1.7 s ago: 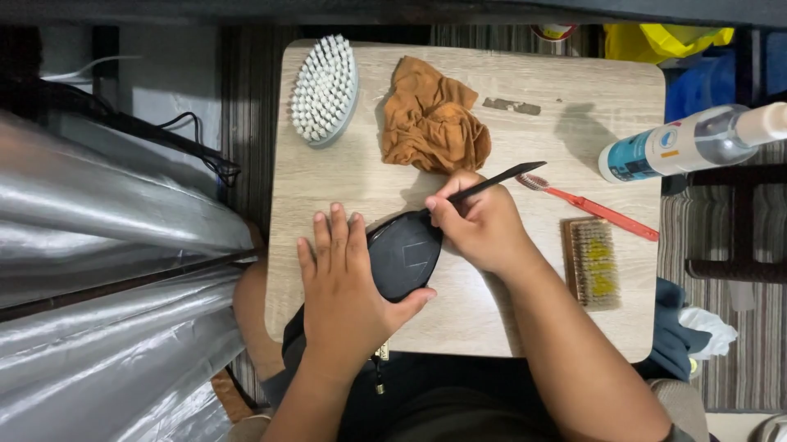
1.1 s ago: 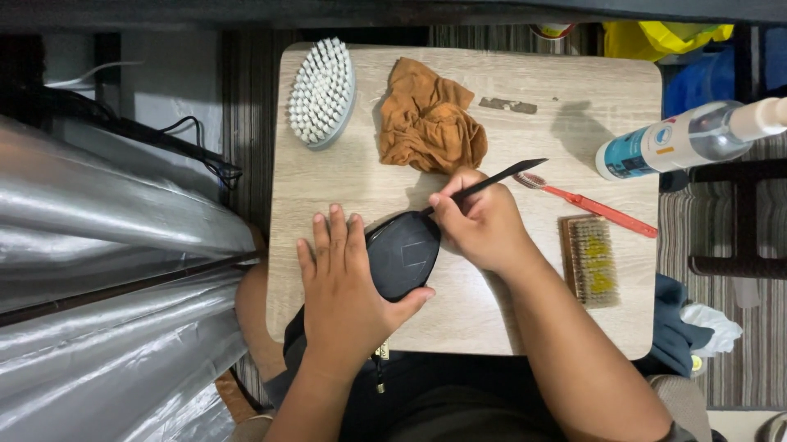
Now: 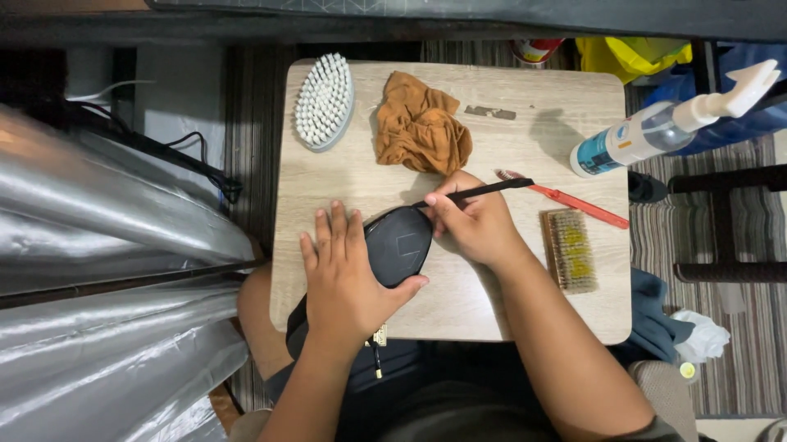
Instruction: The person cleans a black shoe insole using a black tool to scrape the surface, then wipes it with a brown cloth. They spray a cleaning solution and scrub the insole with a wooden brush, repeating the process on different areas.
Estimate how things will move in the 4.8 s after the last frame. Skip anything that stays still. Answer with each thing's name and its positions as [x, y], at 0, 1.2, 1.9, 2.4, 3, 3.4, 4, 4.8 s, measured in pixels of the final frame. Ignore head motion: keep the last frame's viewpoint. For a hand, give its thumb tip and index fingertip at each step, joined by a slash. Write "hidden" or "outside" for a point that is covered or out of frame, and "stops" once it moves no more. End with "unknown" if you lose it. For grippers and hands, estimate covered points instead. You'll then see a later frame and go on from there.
thin black scraping tool: [475, 193] [479, 205] [491, 230] [489, 230] [488, 245] [490, 238] [470, 254] [494, 223]
left hand: [423, 282]/[354, 212] [421, 279]/[354, 211] [424, 279]/[355, 211] [423, 279]/[355, 210] [422, 276]/[356, 210] [422, 275]/[357, 208] [418, 280]/[355, 208] [391, 307]/[335, 223]
right hand: [428, 197]/[437, 206] [435, 201]/[445, 217] [451, 214]/[463, 237] [448, 213]/[461, 238] [445, 224]/[456, 251] [450, 216]/[460, 241] [427, 235]/[437, 260] [452, 210]/[454, 230]

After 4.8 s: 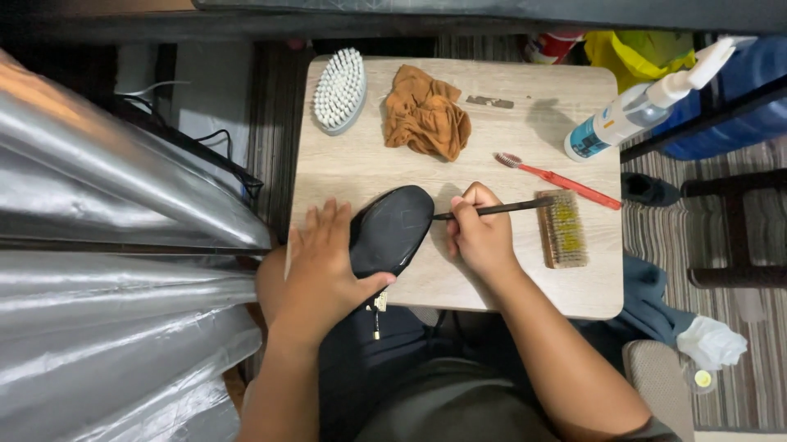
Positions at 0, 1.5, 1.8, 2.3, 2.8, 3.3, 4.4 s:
thin black scraping tool: [493, 210] [467, 240] [467, 227] [467, 248] [462, 272] [455, 257] [426, 277]
left hand: [395, 287]/[345, 207] [406, 289]/[354, 225] stops
right hand: [454, 197]/[455, 216] [429, 222]/[432, 242] [433, 209]/[435, 229] [430, 229]/[434, 249] [423, 249]/[428, 271] [406, 250]/[408, 249] [383, 271]/[382, 278]

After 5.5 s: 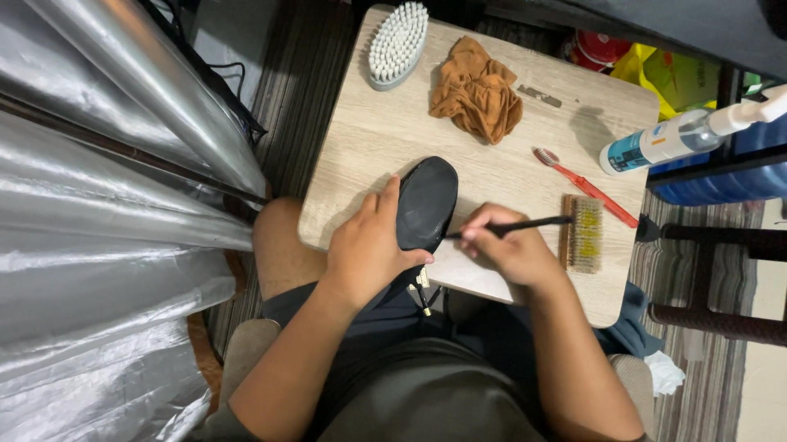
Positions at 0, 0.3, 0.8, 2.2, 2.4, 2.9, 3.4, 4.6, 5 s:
black shoe: [405, 233] [405, 232] [406, 227] [436, 217] [424, 222] [414, 212] stops
thin black scraping tool: [508, 227] [520, 215] [495, 181] [555, 205] [545, 209] [553, 212] [538, 199] [528, 194] [520, 194]
left hand: [431, 262]/[392, 178] [431, 262]/[393, 177] [436, 260]/[389, 178] [463, 230]/[441, 195] [447, 206]/[438, 182] [444, 194]/[434, 172] [445, 195]/[436, 176] stops
right hand: [461, 232]/[462, 239] [474, 206]/[473, 199] [451, 173]/[449, 169] [530, 175]/[517, 168] [524, 180]/[504, 165] [516, 189]/[503, 187] [491, 195]/[489, 193] [481, 196]/[482, 192] [476, 195]/[476, 191]

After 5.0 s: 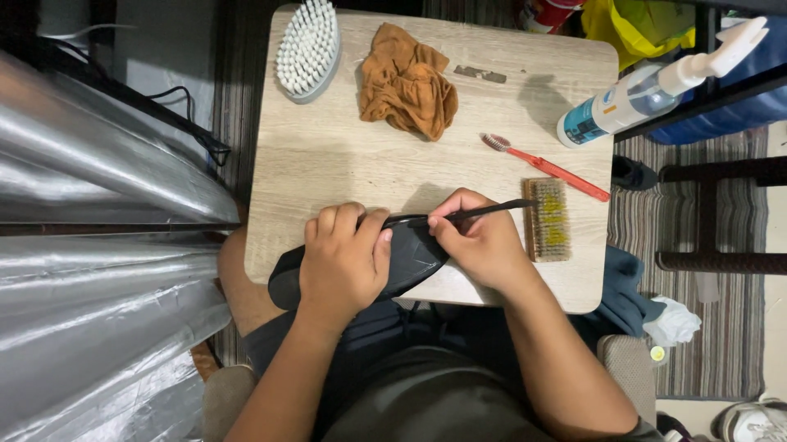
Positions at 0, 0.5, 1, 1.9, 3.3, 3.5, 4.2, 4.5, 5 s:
thin black scraping tool: [477, 212] [476, 213] [497, 205] [502, 210] [520, 234] [522, 241] [515, 267] [509, 261] [519, 266]
right hand: [432, 221]/[432, 216] [429, 222]/[428, 217] [451, 216]/[451, 211] [454, 215]/[455, 212] [480, 221]/[477, 229] [483, 226]/[480, 235] [479, 240]/[479, 255] [477, 232]/[476, 244] [483, 238]/[482, 251]

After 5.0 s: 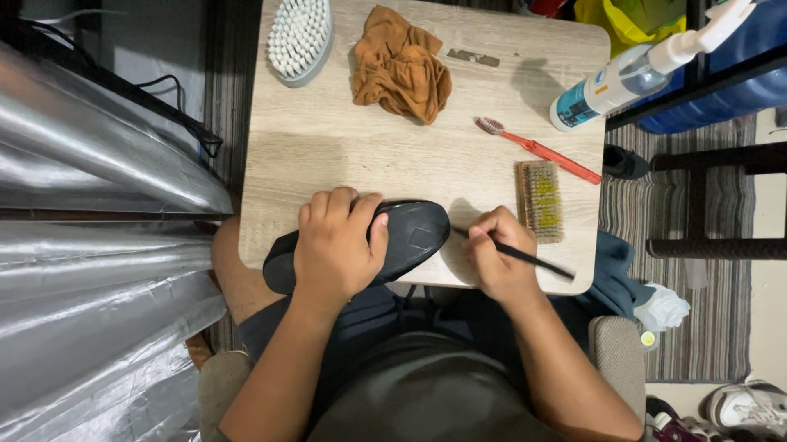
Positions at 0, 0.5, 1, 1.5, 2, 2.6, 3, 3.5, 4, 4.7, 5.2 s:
thin black scraping tool: [512, 252] [506, 255] [501, 254] [504, 265] [490, 262] [497, 253] [494, 268] [473, 277] [467, 281] [459, 279] [467, 191]
left hand: [385, 217]/[377, 199] [386, 216]/[378, 198] [385, 216]/[377, 199] [386, 216]/[378, 198] [384, 213]/[376, 197] [386, 213]/[377, 198] [386, 214]/[378, 198] [381, 206]/[373, 199] [369, 200]/[367, 199] [368, 200]/[365, 199] [357, 199]/[363, 184]
right hand: [476, 224]/[475, 238] [470, 224]/[472, 239] [467, 224]/[471, 234] [465, 242]/[470, 248] [447, 256]/[445, 255] [460, 245]/[462, 242] [449, 259]/[454, 254] [429, 272]/[431, 267] [419, 278]/[422, 273] [412, 276]/[413, 270] [479, 188]/[461, 165]

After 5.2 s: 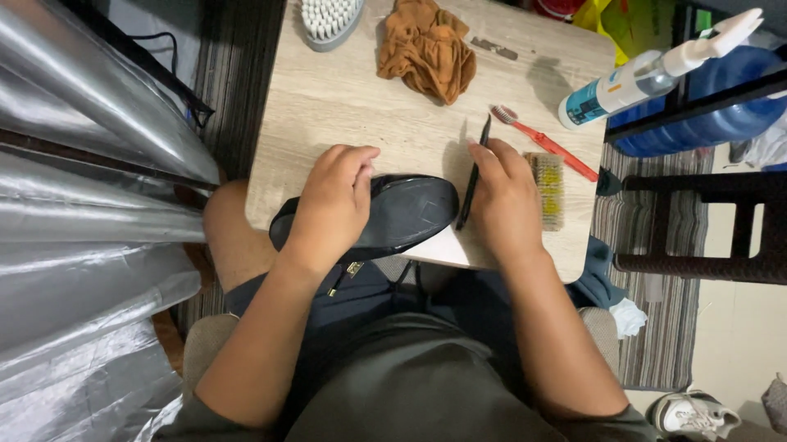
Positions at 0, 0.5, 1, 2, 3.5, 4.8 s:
thin black scraping tool: [475, 172] [478, 148] [488, 155] stops
wooden brush with yellow bristles: [545, 192] [548, 199] [551, 207] [414, 249] [471, 233] [417, 209]
left hand: [370, 167]/[377, 153] [381, 256]/[362, 181] [385, 252]/[367, 183] [383, 262]/[367, 185] [385, 258]/[366, 182] [388, 257]/[373, 181]
right hand: [487, 170]/[473, 145] [476, 141]/[480, 102] [538, 230]/[596, 180] [412, 261]/[391, 242] [460, 246]/[467, 213] [408, 230]/[404, 202]

